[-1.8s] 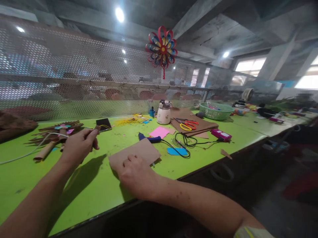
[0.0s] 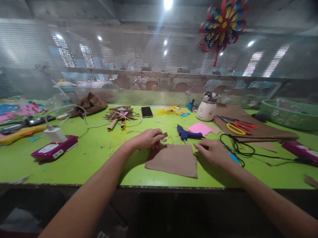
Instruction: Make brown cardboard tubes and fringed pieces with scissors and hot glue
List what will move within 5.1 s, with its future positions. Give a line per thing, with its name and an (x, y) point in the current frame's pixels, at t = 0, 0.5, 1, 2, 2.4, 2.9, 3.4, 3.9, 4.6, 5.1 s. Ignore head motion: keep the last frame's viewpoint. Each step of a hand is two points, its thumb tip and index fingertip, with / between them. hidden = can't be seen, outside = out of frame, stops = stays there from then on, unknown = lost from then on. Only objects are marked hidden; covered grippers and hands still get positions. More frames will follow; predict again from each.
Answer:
brown cardboard sheet: (172, 160) (172, 160) (172, 160) (167, 153) (170, 155) stops
blue hot glue gun: (185, 134) (186, 131) (191, 128) stops
narrow brown cardboard tube: (163, 136) (166, 146) (165, 141) (165, 137) (169, 129) (164, 139) (158, 151) (156, 156) (154, 157) (154, 157)
thin yellow string: (170, 139) (173, 150) (173, 147) (172, 149) (180, 151) (181, 139) (175, 149) (174, 154) (165, 156) (164, 156)
left hand: (167, 136)/(163, 142) (168, 149)/(165, 153) (169, 143)/(166, 148) (169, 138)/(169, 140) (172, 133)/(173, 130) (166, 139)/(168, 139) (162, 153)/(161, 153) (158, 156)/(159, 157) (158, 158)/(159, 158) (155, 158)/(156, 159)
right hand: (196, 146)/(198, 153) (192, 139)/(194, 143) (191, 141)/(194, 141) (185, 161)/(181, 162) (182, 132)/(181, 119) (192, 139)/(191, 144) (189, 147)/(190, 153) (188, 150)/(191, 155) (177, 164)/(177, 167) (175, 165)/(175, 169)

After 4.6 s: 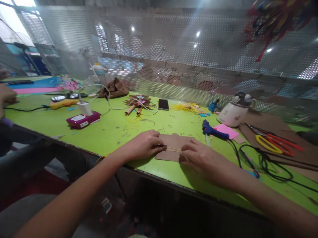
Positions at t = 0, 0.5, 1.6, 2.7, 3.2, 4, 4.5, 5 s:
blue hot glue gun: (210, 130) (210, 130) hidden (189, 138) (187, 140) stops
thin yellow string: (173, 149) (172, 148) (181, 152) stops
left hand: (165, 149)/(166, 149) (163, 148)/(163, 150) (165, 143)/(168, 144) (161, 147)/(163, 147) (162, 147)/(164, 147) (160, 146)/(162, 147) stops

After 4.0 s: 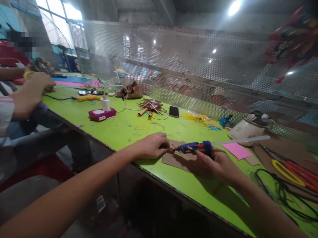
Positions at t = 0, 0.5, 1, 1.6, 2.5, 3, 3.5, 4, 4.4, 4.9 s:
blue hot glue gun: (196, 148) (196, 147) (197, 147) (195, 147) (200, 146) (201, 144) (198, 148) (197, 148) (198, 146) (200, 145)
right hand: (197, 153)/(193, 157) (196, 152)/(192, 156) (197, 152)/(194, 157) (195, 152)/(193, 158) (200, 152)/(197, 158) (201, 149)/(204, 162) (197, 153)/(193, 158) (197, 152)/(192, 156) (197, 151)/(192, 154) (198, 151)/(192, 153)

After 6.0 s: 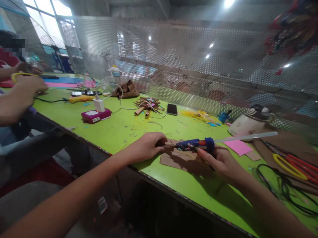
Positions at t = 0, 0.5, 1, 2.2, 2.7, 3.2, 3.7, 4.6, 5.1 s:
right hand: (198, 150)/(196, 158) (199, 149)/(195, 154) (199, 151)/(193, 152) (199, 152)/(196, 156) (200, 152)/(197, 157) (200, 153)/(196, 159) (200, 154)/(193, 155) (200, 153)/(195, 154) (200, 152)/(195, 156)

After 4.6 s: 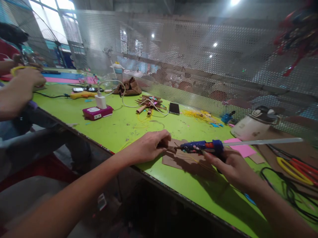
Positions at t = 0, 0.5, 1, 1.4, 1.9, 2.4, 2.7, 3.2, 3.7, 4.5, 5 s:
blue hot glue gun: (205, 147) (203, 147) (203, 147) (204, 148) (206, 147) (205, 147) (204, 147) (206, 147) (203, 146) (204, 147) (211, 146)
right hand: (205, 154)/(198, 155) (204, 153)/(199, 157) (203, 154)/(197, 156) (203, 154)/(199, 157) (205, 154)/(200, 155) (205, 154)/(200, 155) (204, 153)/(199, 155) (205, 153)/(201, 155) (204, 152)/(202, 161) (203, 153)/(204, 164) (211, 151)/(208, 160)

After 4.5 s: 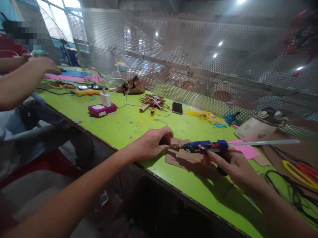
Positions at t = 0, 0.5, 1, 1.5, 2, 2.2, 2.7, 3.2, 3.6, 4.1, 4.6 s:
blue hot glue gun: (209, 147) (216, 146) (213, 146) (213, 146) (214, 146) (213, 146) (213, 147) (213, 147) (216, 145) (211, 145) (211, 145)
left hand: (168, 147)/(172, 142) (167, 148)/(169, 148) (172, 159)/(173, 161) (171, 159)/(171, 161) (173, 158)/(171, 159) (172, 157)/(172, 159) (171, 156)/(172, 158) (171, 156)/(171, 158) (171, 155)/(172, 158) (168, 158)/(172, 157) (168, 158)/(174, 156)
right hand: (208, 153)/(208, 164) (215, 151)/(212, 160) (214, 150)/(213, 164) (213, 151)/(219, 167) (214, 151)/(219, 167) (213, 151)/(218, 167) (212, 152)/(216, 167) (212, 151)/(212, 164) (215, 150)/(223, 168) (213, 149)/(204, 155) (213, 150)/(205, 157)

